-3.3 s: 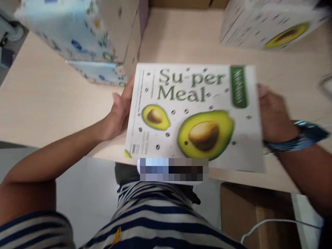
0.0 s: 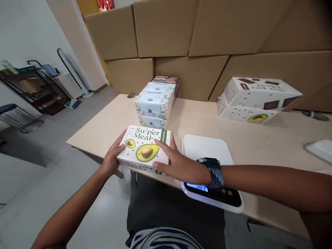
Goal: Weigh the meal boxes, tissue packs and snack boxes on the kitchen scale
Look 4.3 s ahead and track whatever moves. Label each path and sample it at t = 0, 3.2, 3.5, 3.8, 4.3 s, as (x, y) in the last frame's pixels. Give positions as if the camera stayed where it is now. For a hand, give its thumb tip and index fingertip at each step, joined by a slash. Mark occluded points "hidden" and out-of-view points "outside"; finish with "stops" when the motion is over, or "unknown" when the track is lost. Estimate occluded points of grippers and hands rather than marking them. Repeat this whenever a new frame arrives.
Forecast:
white avocado Su-per Meal box: (145, 149) (152, 130) stops
left hand: (128, 141)/(126, 130) (159, 158)/(154, 141) (158, 156)/(152, 136) (155, 156)/(151, 135) (193, 179)/(177, 144)
right hand: (149, 167)/(155, 139) (254, 148)/(267, 138) (259, 150)/(268, 143) (262, 150)/(271, 139) (259, 147)/(278, 126)

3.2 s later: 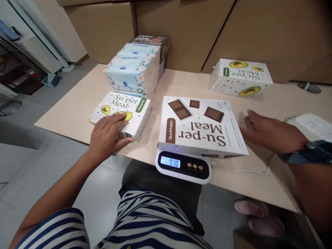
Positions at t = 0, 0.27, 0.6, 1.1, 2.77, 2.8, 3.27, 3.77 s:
white avocado Su-per Meal box: (240, 78) (240, 78) (240, 78) (240, 78) (240, 78) (240, 78) (235, 68) (271, 37)
left hand: (133, 140)/(127, 122) (133, 137)/(126, 117) (131, 138)/(124, 116) (166, 157)/(153, 124) unknown
right hand: (229, 125)/(244, 114) (234, 126)/(244, 118) (236, 126)/(248, 114) (234, 123)/(257, 101) (167, 114)/(171, 86) (176, 109)/(184, 82) (254, 64)/(256, 68) (330, 57)/(310, 32)

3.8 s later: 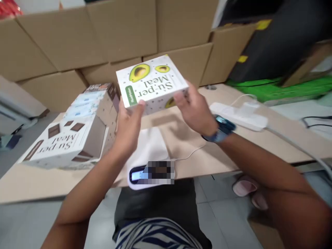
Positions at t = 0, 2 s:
white avocado Su-per Meal box: (151, 84) (36, 139)
left hand: (143, 93)/(133, 82) (29, 246)/outside
right hand: (172, 90)/(172, 76) (95, 192)/(86, 98)

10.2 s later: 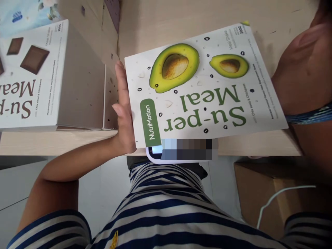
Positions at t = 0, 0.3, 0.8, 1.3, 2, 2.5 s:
white avocado Su-per Meal box: (200, 90) (203, 89) (310, 65) (249, 24) outside outside
left hand: (105, 88)/(110, 50) (104, 121)/(110, 49) (323, 90)/(246, 39) (188, 122)/(186, 91) (186, 129)/(186, 104) unknown

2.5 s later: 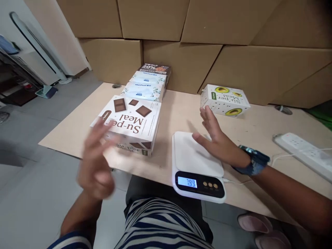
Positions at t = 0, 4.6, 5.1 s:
white chocolate Su-per Meal box: (130, 123) (212, 142) (243, 79)
right hand: (192, 132)/(204, 103) (253, 146)/(224, 126) (260, 69)/(252, 71)

